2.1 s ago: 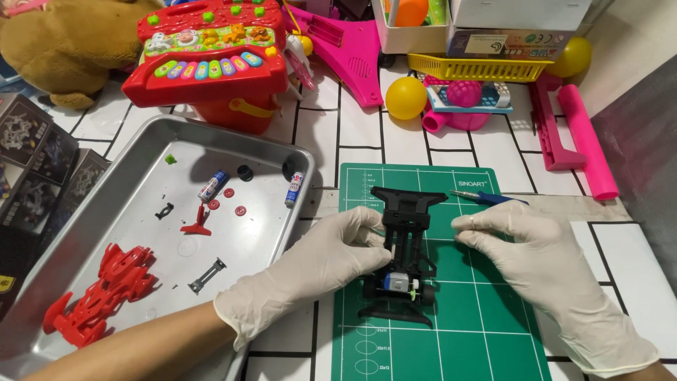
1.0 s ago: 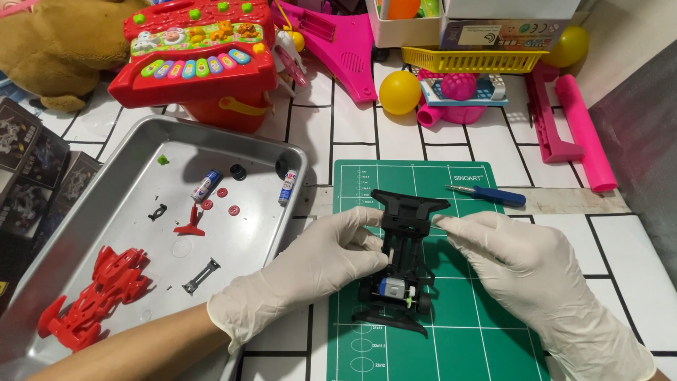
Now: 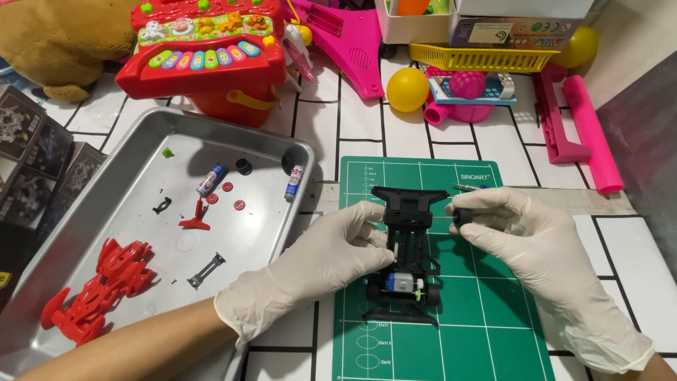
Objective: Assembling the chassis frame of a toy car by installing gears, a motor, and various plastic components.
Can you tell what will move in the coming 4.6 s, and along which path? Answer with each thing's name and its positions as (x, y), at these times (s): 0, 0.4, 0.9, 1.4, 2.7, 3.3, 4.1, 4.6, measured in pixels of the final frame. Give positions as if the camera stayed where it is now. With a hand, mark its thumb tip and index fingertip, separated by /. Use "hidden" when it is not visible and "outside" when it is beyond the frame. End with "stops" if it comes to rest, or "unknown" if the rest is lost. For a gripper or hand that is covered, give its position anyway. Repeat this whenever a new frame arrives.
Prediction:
black toy car chassis with motor: (406, 254) (408, 258) (410, 257) (414, 258) (424, 277) (469, 260) (456, 270) (449, 276)
black wheel with metal axle: (461, 218) (455, 223) (453, 223) (455, 225) (460, 240) (504, 222) (493, 231) (485, 239)
small black wheel: (243, 166) (243, 166) (243, 166) (243, 166) (243, 166) (301, 191) (396, 233) (414, 236)
left hand: (392, 257)/(389, 211) (393, 261)/(394, 217) (396, 263)/(399, 217) (396, 267)/(399, 218) (406, 277)/(407, 235) (255, 175)/(237, 182) (396, 247)/(400, 223) (415, 250)/(419, 226)
right hand: (462, 231)/(459, 202) (455, 235)/(453, 208) (455, 235)/(456, 209) (457, 241)/(462, 210) (436, 244)/(434, 211) (468, 224)/(482, 185) (454, 229)/(467, 199) (448, 238)/(460, 207)

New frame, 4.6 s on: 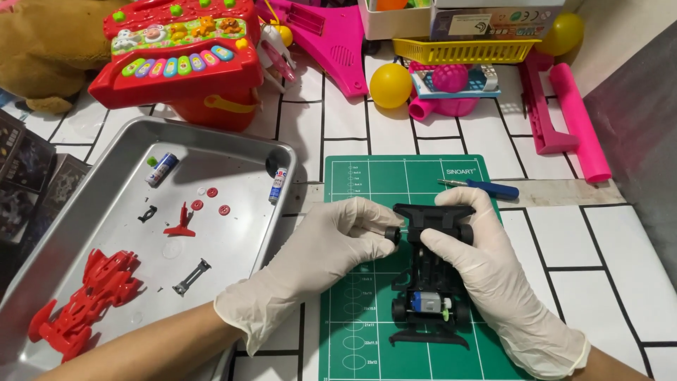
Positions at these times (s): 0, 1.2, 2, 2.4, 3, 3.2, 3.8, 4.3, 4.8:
black toy car chassis with motor: (431, 273) (431, 280) (427, 285) (423, 289) (424, 285) (422, 288) (421, 292) (420, 297) (420, 301)
black wheel with metal axle: (465, 235) (465, 241) (462, 245) (461, 248) (461, 245) (460, 250) (460, 254) (459, 259) (456, 262)
small black wheel: (391, 235) (392, 243) (391, 248) (390, 243) (392, 240) (390, 249) (391, 252) (390, 256) hidden
left hand: (393, 249)/(399, 225) (397, 260)/(397, 231) (398, 264)/(399, 234) (398, 256)/(396, 245) (395, 255)/(397, 239) (392, 266)/(393, 238) (397, 274)/(391, 245) (398, 273)/(395, 256) (397, 263)/(395, 269)
right hand: (428, 235)/(440, 204) (430, 241)/(440, 210) (428, 243)/(437, 215) (426, 247)/(435, 219) (426, 245)/(436, 216) (424, 250)/(434, 221) (422, 254)/(432, 225) (420, 260)/(431, 230) (417, 263)/(429, 232)

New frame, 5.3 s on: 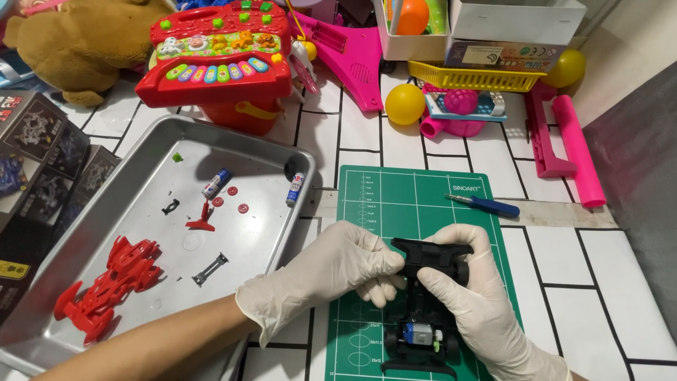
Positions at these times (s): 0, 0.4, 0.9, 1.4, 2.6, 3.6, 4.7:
black toy car chassis with motor: (425, 306) (430, 297) (439, 285) (446, 290) (439, 292) (436, 313) (436, 312)
black wheel with metal axle: (461, 272) (465, 261) (473, 250) (477, 251) (473, 254) (471, 273) (477, 273)
black rubber tire: (290, 170) (290, 170) (291, 170) (292, 170) (408, 250) (413, 272) (414, 272)
left hand: (407, 259)/(400, 280) (413, 270)/(403, 271) (308, 164)/(292, 169) (291, 176)/(289, 163) (409, 275)/(406, 245) (396, 280)/(407, 263) (397, 273)/(418, 258)
right hand: (423, 272)/(436, 243) (426, 265)/(434, 237) (425, 254)/(442, 217) (425, 260)/(440, 218) (417, 261)/(433, 225) (417, 275)/(433, 244) (423, 280)/(441, 245)

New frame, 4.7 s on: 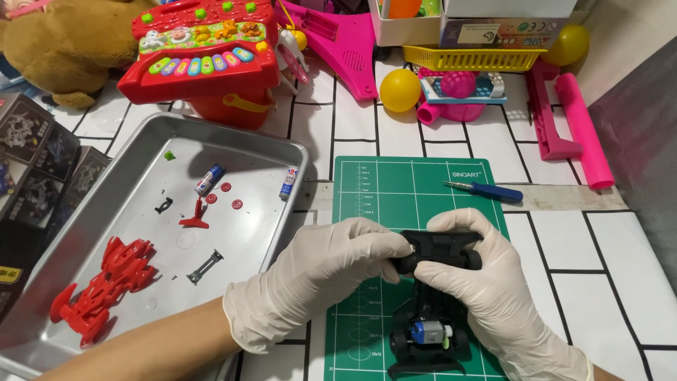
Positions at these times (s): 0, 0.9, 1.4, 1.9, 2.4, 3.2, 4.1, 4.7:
black toy car chassis with motor: (432, 302) (435, 290) (433, 301) (435, 304) (433, 305) (434, 296) (408, 267) (405, 270)
black wheel with metal axle: (473, 260) (482, 255) (479, 269) (479, 270) (477, 270) (475, 259) (440, 228) (431, 229)
black rubber tire: (404, 261) (412, 248) (406, 264) (409, 268) (408, 269) (409, 256) (381, 226) (377, 227)
left hand: (388, 263)/(408, 247) (406, 273)/(408, 234) (394, 271)/(398, 260) (396, 279)/(395, 269) (399, 282)/(397, 269) (405, 273)/(400, 251) (379, 233)/(385, 204) (375, 236)/(381, 198)
right hand: (417, 269)/(435, 233) (426, 258)/(444, 212) (420, 270)/(443, 225) (420, 273)/(446, 233) (419, 272)/(444, 234) (420, 262)/(442, 220) (435, 243)/(427, 195) (432, 241)/(426, 214)

